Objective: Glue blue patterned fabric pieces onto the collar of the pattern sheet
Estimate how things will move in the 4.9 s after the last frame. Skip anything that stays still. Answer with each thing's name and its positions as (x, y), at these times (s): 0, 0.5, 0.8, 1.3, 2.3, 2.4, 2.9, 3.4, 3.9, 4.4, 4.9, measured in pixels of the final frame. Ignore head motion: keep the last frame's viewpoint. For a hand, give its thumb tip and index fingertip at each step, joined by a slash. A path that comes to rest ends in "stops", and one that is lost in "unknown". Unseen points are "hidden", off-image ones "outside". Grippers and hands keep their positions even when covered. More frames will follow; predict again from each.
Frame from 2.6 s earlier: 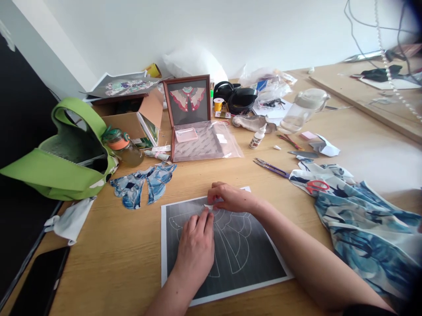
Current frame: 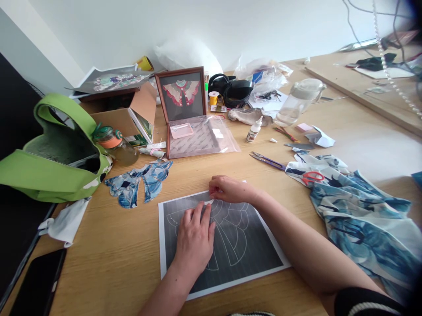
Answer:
small pale blue curved fabric piece: (136, 173) (136, 173) (136, 173) (136, 173) (135, 174) (135, 173) (133, 173) (124, 169) (205, 198) (218, 210) (217, 212)
left hand: (210, 222)/(210, 205) (213, 224)/(209, 206) (213, 223)/(207, 206) (216, 221)/(208, 208) (218, 217)/(209, 211) (218, 216)/(209, 210) (217, 216)/(209, 210) (216, 220)/(209, 208) (209, 222)/(209, 206) (205, 221)/(210, 207) (206, 219)/(210, 206)
right hand: (212, 196)/(212, 198) (208, 194)/(210, 197) (163, 176)/(162, 180) (133, 173)/(136, 170) (134, 176)/(137, 172) (134, 176)/(137, 172) (133, 175)/(135, 170) (129, 168)/(130, 167) (208, 197)/(210, 195) (223, 207)/(218, 205) (225, 210)/(221, 208)

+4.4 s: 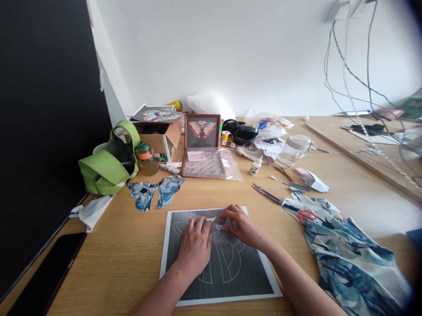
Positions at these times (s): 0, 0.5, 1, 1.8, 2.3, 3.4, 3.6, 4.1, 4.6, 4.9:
small pale blue curved fabric piece: (220, 226) (218, 229) (214, 226) (211, 225) stops
right hand: (224, 226)/(220, 222) (225, 229)/(222, 226) (217, 225)/(216, 221) (216, 227)/(215, 223) (215, 225)/(218, 223) (216, 225)/(219, 222) (216, 225)/(219, 222) (217, 223)/(220, 221) stops

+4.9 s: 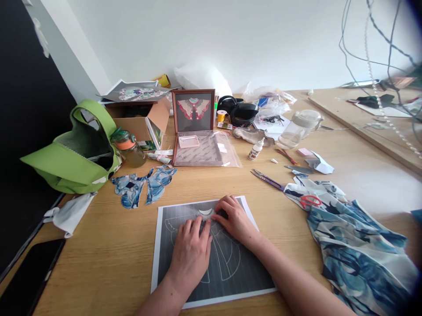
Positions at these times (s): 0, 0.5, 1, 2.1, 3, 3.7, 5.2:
right hand: (213, 215)/(216, 215) (212, 216)/(217, 215) (212, 216)/(216, 215) (217, 212)/(207, 208) (218, 214)/(204, 213) (223, 208)/(210, 208) (220, 209)/(208, 208)

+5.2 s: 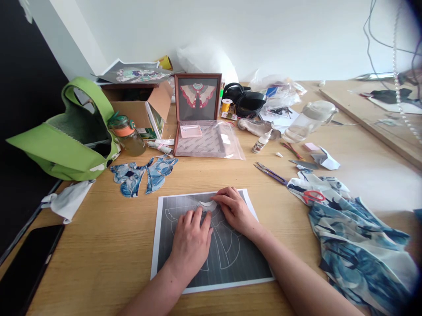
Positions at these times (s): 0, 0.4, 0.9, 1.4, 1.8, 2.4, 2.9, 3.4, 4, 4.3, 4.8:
right hand: (222, 201)/(209, 199) (216, 205)/(210, 199) (215, 204)/(209, 198) (215, 204)/(209, 199) (219, 201)/(210, 198) (222, 205)/(207, 205) (221, 206)/(206, 205) (221, 205)/(207, 204) (219, 204)/(209, 202) (222, 206)/(207, 208) (223, 206)/(207, 208)

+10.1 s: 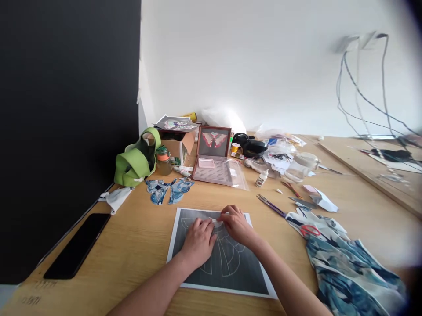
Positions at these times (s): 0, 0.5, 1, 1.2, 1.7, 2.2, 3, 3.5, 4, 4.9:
left hand: (215, 234)/(216, 226) (215, 236)/(216, 226) (215, 236)/(216, 227) (214, 236)/(216, 226) (214, 235)/(216, 226) (214, 236)/(217, 227) (214, 236)/(216, 227) (204, 230)/(214, 221) (211, 238)/(216, 231) (213, 239)/(216, 225)
right hand: (226, 221)/(216, 221) (227, 220)/(216, 221) (227, 219)/(216, 221) (226, 219)/(216, 220) (240, 217)/(233, 217) (259, 244)/(250, 242) (234, 230)/(220, 222) stops

